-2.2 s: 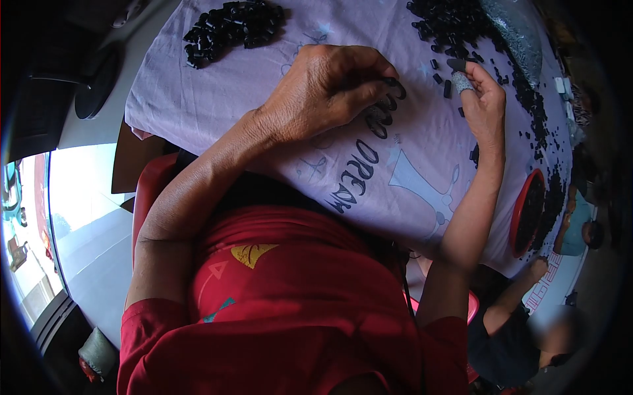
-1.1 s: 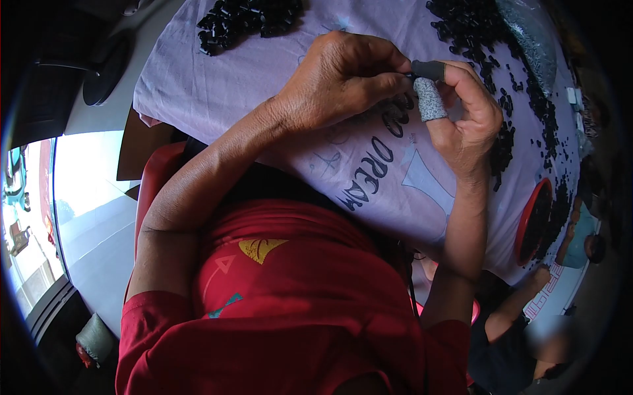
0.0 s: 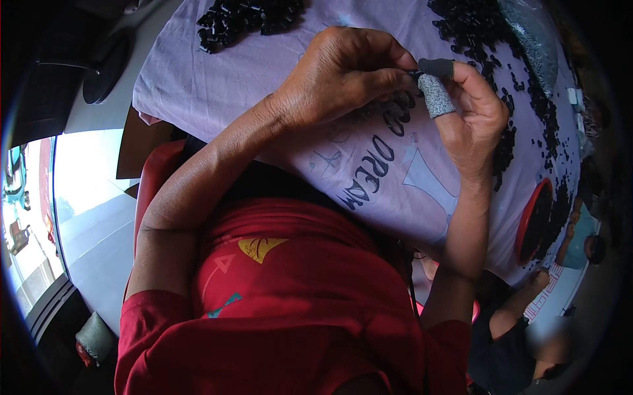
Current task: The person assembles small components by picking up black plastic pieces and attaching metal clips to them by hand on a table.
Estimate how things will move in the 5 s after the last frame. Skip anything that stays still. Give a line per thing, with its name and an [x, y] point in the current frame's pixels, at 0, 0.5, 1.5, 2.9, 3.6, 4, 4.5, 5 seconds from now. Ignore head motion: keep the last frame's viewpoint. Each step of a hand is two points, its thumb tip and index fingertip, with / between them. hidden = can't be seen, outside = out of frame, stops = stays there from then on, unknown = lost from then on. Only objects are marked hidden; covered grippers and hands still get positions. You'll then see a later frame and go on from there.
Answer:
left hand: [405, 82]/[411, 71] [412, 81]/[417, 75] [405, 89]/[409, 84] [408, 84]/[406, 79] [408, 68]/[410, 73] [413, 66]/[415, 69] [416, 71]/[415, 76] [410, 72]/[408, 79]
right hand: [428, 89]/[430, 70] [433, 91]/[431, 72] [422, 94]/[425, 83] [418, 89]/[421, 71] [417, 90]/[425, 69] [412, 87]/[419, 57] [429, 90]/[427, 60] [432, 91]/[423, 66]

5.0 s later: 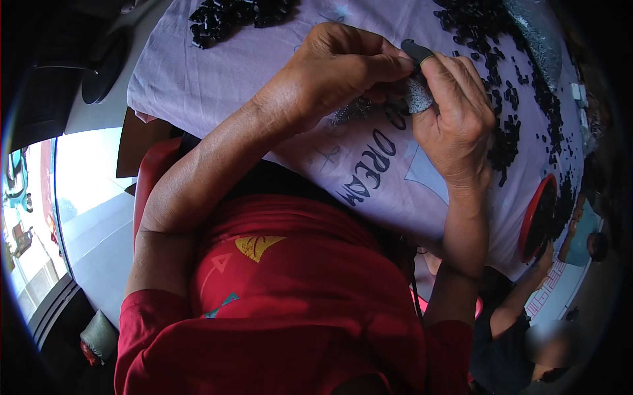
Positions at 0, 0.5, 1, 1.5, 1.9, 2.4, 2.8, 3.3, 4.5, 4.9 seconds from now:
black plastic clip piece: [415, 68] [429, 63] [425, 64] [430, 63] hidden hidden hidden hidden hidden hidden
left hand: [409, 62]/[408, 70] [415, 51]/[418, 68] [414, 54]/[422, 64] [413, 47]/[414, 59] [415, 62]/[408, 54] outside [338, 24]/outside [386, 118]/[407, 39] [389, 80]/[398, 60] [396, 77]/[397, 58]
right hand: [434, 83]/[423, 57] [432, 72]/[436, 52] [420, 72]/[426, 45] [428, 73]/[431, 51] [414, 72]/[417, 40] [408, 81]/[404, 62] [474, 70]/[479, 61] [479, 78]/[481, 68] [497, 89]/[498, 79] [509, 108]/[508, 100]

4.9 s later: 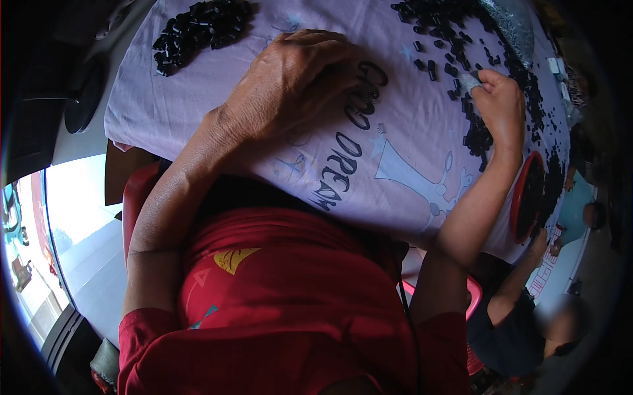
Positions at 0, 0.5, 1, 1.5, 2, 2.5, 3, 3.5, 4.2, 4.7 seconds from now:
left hand: [351, 78]/[351, 58] [351, 78]/[349, 60] [352, 80]/[351, 61] [352, 80]/[351, 61] [351, 77]/[353, 61] [343, 60]/[350, 48] [350, 76]/[365, 60] [349, 69]/[352, 52] [348, 67]/[351, 53] [357, 47]/[368, 35]
right hand: [480, 91]/[479, 83] [483, 100]/[480, 96] [470, 97]/[465, 88] [451, 78]/[447, 60] [421, 64]/[420, 46] [429, 67]/[427, 48] [417, 65]/[413, 46] [436, 60]/[435, 43] [425, 66]/[424, 44] [377, 53]/[378, 22]

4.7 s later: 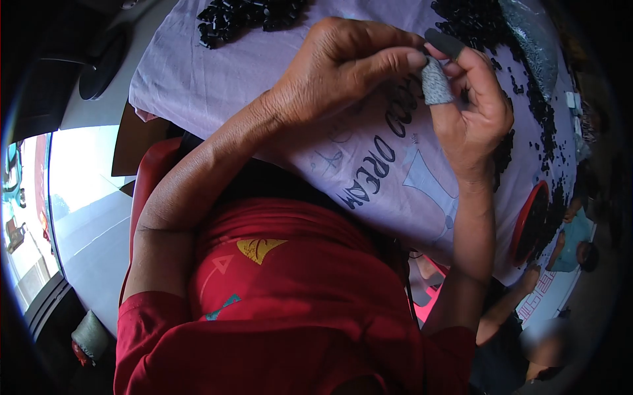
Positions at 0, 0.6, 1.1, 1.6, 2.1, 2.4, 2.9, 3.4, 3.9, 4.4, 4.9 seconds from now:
left hand: [419, 61]/[425, 51] [387, 19]/[393, 23] [493, 139]/[502, 222] outside outside outside outside outside outside [418, 41]/[420, 43] [393, 43]/[399, 34]
right hand: [429, 69]/[438, 42] [410, 87]/[405, 68] [415, 76]/[416, 62] [430, 76]/[431, 64] [424, 87]/[425, 75] [425, 88]/[425, 74] [415, 84]/[415, 70] [434, 93]/[433, 79] [431, 90]/[430, 73] [455, 87]/[455, 69] [439, 87]/[440, 75]

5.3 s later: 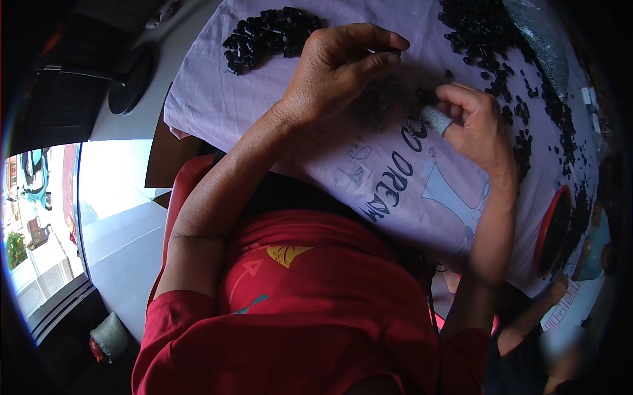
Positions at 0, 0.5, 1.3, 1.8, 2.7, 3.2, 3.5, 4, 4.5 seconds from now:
black plastic clip piece: [394, 51] [395, 55] [398, 60] [399, 63] [397, 58] [400, 64] [401, 66] [413, 83] hidden
left hand: [392, 59]/[402, 47] [389, 62]/[398, 47] [392, 66]/[403, 54] [392, 69]/[404, 57] [395, 66]/[401, 55] [400, 71]/[407, 60] [400, 73]/[408, 60] [407, 90]/[416, 76] [404, 95]/[406, 81]
right hand: [443, 110]/[440, 95] [450, 113]/[442, 96] [451, 92]/[446, 74] [471, 89]/[471, 72] [448, 113]/[447, 100] [449, 102]/[445, 82] [444, 104]/[441, 82] [433, 100]/[433, 76] [432, 102]/[429, 75]

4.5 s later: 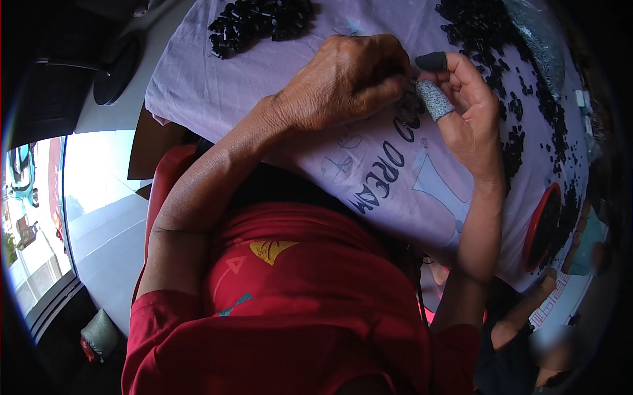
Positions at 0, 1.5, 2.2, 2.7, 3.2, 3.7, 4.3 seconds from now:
black plastic clip piece: hidden [410, 60] [417, 64] [420, 76] [411, 46] [409, 49] [411, 53]
left hand: [399, 82]/[402, 68] [413, 70]/[420, 56] [415, 68]/[424, 55] [417, 83]/[425, 73] [409, 52]/[416, 51] [405, 51]/[413, 46] [406, 56]/[414, 50]
right hand: [428, 91]/[426, 64] [435, 86]/[440, 58] [435, 87]/[441, 61] [437, 90]/[445, 62] [465, 75]/[469, 51] [455, 85]/[449, 62] [449, 90]/[448, 67]

